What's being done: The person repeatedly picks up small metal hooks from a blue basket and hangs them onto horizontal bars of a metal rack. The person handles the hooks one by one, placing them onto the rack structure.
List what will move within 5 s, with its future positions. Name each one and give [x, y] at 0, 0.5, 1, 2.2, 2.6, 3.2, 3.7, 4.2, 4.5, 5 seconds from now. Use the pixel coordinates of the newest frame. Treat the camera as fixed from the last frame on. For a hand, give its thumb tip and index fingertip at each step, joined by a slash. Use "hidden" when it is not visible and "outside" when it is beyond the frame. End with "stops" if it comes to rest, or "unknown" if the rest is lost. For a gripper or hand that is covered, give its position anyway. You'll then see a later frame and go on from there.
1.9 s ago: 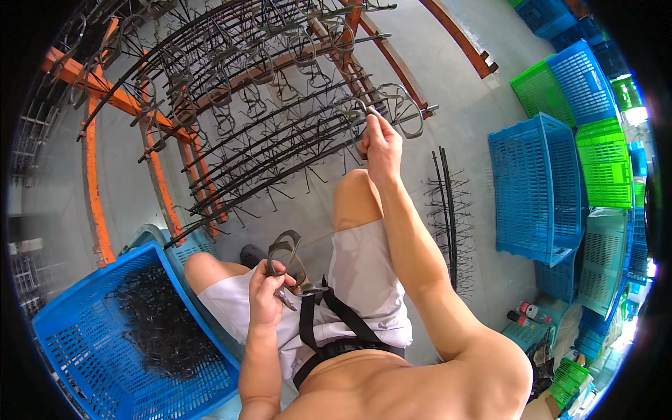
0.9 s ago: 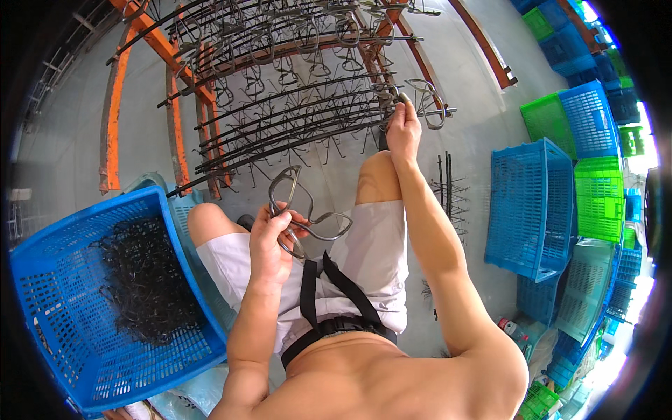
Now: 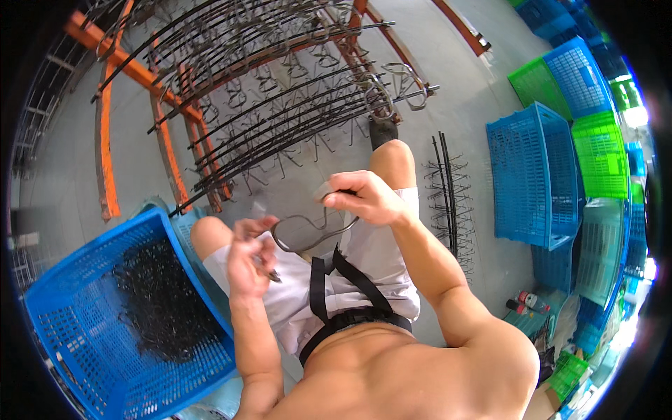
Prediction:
dark eyeglass frame: [317, 225] [319, 153] [330, 106] [324, 111] [341, 108] [336, 110] stops
dark eyeglass frame: [262, 239] [288, 204] [261, 229] [275, 224] [275, 215] [300, 128] [283, 133] stops
left hand: [253, 238]/[257, 228] [301, 217]/[299, 203] [251, 239]/[257, 231] [270, 236]/[272, 232] [272, 229]/[278, 225] [182, 281]/[172, 288] [181, 280]/[179, 284] [145, 292]/[147, 288] [143, 290]/[144, 285] [142, 293]/[143, 283]
right hand: [326, 202]/[323, 198] [322, 165]/[324, 156] [351, 103]/[344, 101] [333, 106]/[334, 101] [336, 119]/[345, 104] [311, 120]/[305, 124] [291, 125]/[293, 119] stops

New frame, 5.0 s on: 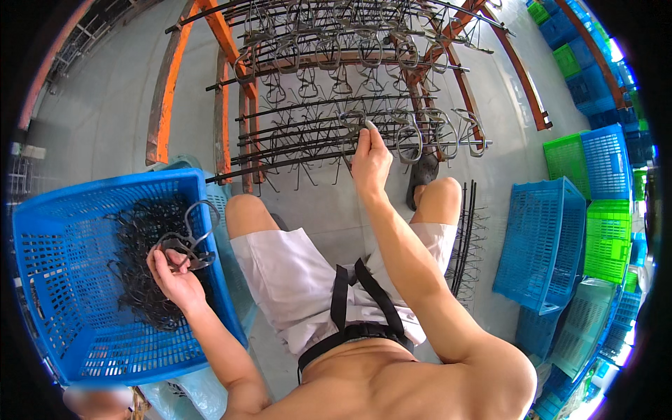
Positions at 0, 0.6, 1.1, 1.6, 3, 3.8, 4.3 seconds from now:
dark eyeglass frame: [192, 233] [300, 189] [329, 149] [316, 150] stops
dark eyeglass frame: [184, 255] [285, 228] [243, 247] [236, 241] [276, 158] [265, 161] [279, 167]
left hand: [155, 253]/[158, 243] [272, 235]/[274, 220] [215, 241]/[213, 224] [220, 243]/[224, 236] [254, 162]/[258, 159] [249, 167]/[258, 171] [262, 157]/[271, 162]
right hand: [365, 132]/[366, 127] [307, 224]/[302, 207] [336, 155]/[341, 140] [326, 146]/[326, 138] [287, 158]/[290, 148] [268, 162]/[272, 146] [283, 154]/[281, 150]

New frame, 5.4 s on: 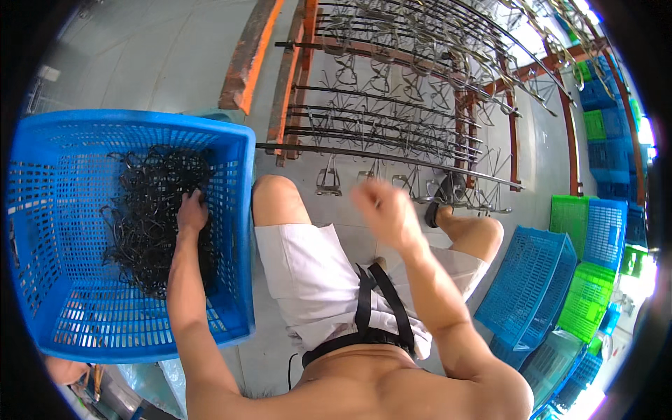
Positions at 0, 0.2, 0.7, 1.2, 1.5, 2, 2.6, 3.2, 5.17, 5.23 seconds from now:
dark eyeglass frame: [370, 178] [370, 178] [370, 182] hidden hidden hidden [391, 179] [381, 175] [401, 176] [401, 176]
dark eyeglass frame: [329, 181] [329, 181] [327, 176] [329, 172] [327, 176] [337, 175] [349, 174] [340, 169] [370, 173] [370, 173]
left hand: [201, 204]/[198, 193] [199, 198]/[196, 192] [192, 205]/[186, 202] [177, 210]/[178, 205] [175, 215]/[179, 211] [184, 210]/[183, 206] [184, 202]/[181, 206] [140, 202]/[149, 204] [343, 269]/[340, 244] [343, 267]/[342, 244]
right hand: [357, 197]/[362, 193] [359, 167]/[379, 153] [367, 156]/[370, 149] [361, 163]/[359, 150] [360, 165]/[358, 152] [372, 177]/[368, 167] [395, 161]/[393, 155] [383, 159]/[383, 146] [517, 184]/[513, 180] [517, 183]/[513, 179]

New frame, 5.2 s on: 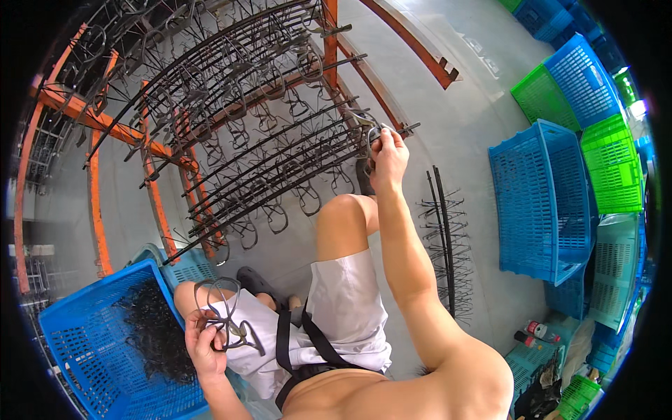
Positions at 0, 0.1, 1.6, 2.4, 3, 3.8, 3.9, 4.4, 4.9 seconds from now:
dark eyeglass frame: [231, 325] [232, 325] [201, 299] [225, 319] [317, 173] [324, 149] [325, 149] [317, 155] [318, 156]
dark eyeglass frame: [218, 307] [219, 306] [197, 279] [193, 299] [202, 308] [223, 299] stops
dark eyeglass frame: [220, 313] [221, 313] [193, 288] [192, 308] [196, 305] [212, 290] stops
left hand: [213, 329]/[203, 313] [213, 328]/[204, 313] [195, 305]/[182, 291] [201, 325]/[187, 318] [185, 318]/[189, 311] [197, 307]/[206, 301] [197, 307]/[206, 301] [199, 309]/[210, 302] [202, 311]/[211, 303]
right hand: [386, 130]/[379, 130] [385, 130]/[378, 129] [303, 195]/[311, 165] [218, 284]/[222, 309] [324, 175]/[320, 169] [339, 150]/[333, 146] [340, 150]/[334, 146] [325, 151]/[324, 145] [327, 152]/[326, 146]

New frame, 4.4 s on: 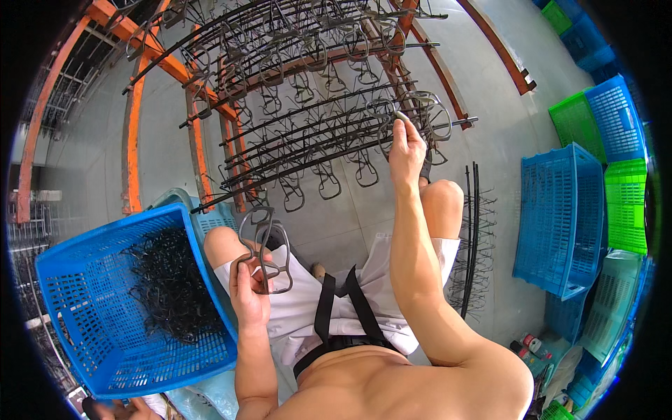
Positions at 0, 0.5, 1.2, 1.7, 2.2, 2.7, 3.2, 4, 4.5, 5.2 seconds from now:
dark eyeglass frame: [270, 257] [269, 259] [262, 233] [344, 147] [350, 138] [339, 135] [351, 137] [355, 141] stops
dark eyeglass frame: [258, 247] [260, 246] [243, 241] [255, 272] [259, 252] [270, 246] [273, 245] [313, 159] [319, 154] [305, 158]
left hand: [238, 263]/[252, 257] [241, 266]/[253, 259] [250, 262]/[256, 245] [256, 263]/[241, 254] [256, 256]/[249, 252] [266, 249]/[262, 243] [270, 246]/[266, 239] [296, 172]/[297, 166] [299, 155]/[308, 153] [297, 163]/[304, 162]
right hand: [399, 121]/[396, 115] [401, 123]/[398, 117] [378, 136]/[391, 127] [357, 160]/[354, 147] [365, 137]/[359, 129] [349, 140]/[351, 128] [354, 136]/[355, 126] [326, 148]/[324, 141] [333, 140]/[325, 152] [313, 150]/[315, 147]

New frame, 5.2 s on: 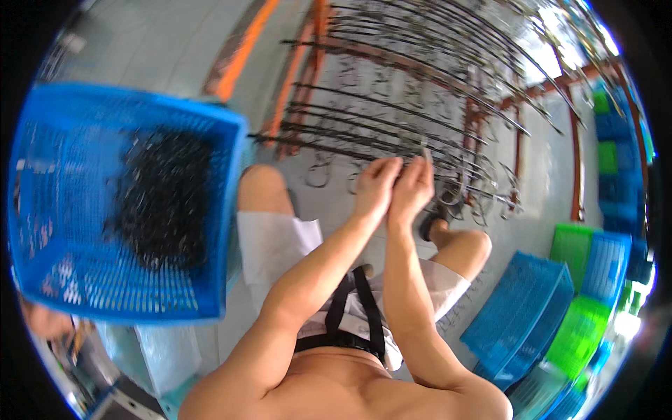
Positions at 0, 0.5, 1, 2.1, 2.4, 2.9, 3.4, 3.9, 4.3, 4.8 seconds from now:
dark eyeglass frame: [410, 163] [413, 164] [436, 175] [422, 165] stops
dark eyeglass frame: hidden hidden hidden [188, 201] [345, 165] [371, 144] [368, 144] [368, 144] [360, 142] [358, 142]
dark eyeglass frame: hidden hidden hidden [173, 220] [181, 190] [185, 196] [176, 182] [188, 175] [192, 178] [213, 178]
left hand: [398, 162]/[401, 164] [404, 160]/[405, 165] [294, 172]/[291, 172] [171, 217]/[173, 201] [164, 192]/[161, 176] [168, 195]/[169, 183] [167, 201]/[163, 184] [166, 207]/[170, 195] [176, 210]/[180, 201] [196, 214]/[199, 209]
right hand: [420, 161]/[418, 158] [425, 162]/[416, 164] [434, 164]/[436, 160] [193, 191]/[189, 185] [348, 160]/[344, 153] [385, 156]/[382, 145] [378, 153]/[381, 144] [376, 155]/[375, 145] [363, 150]/[375, 139] [364, 148]/[376, 138]

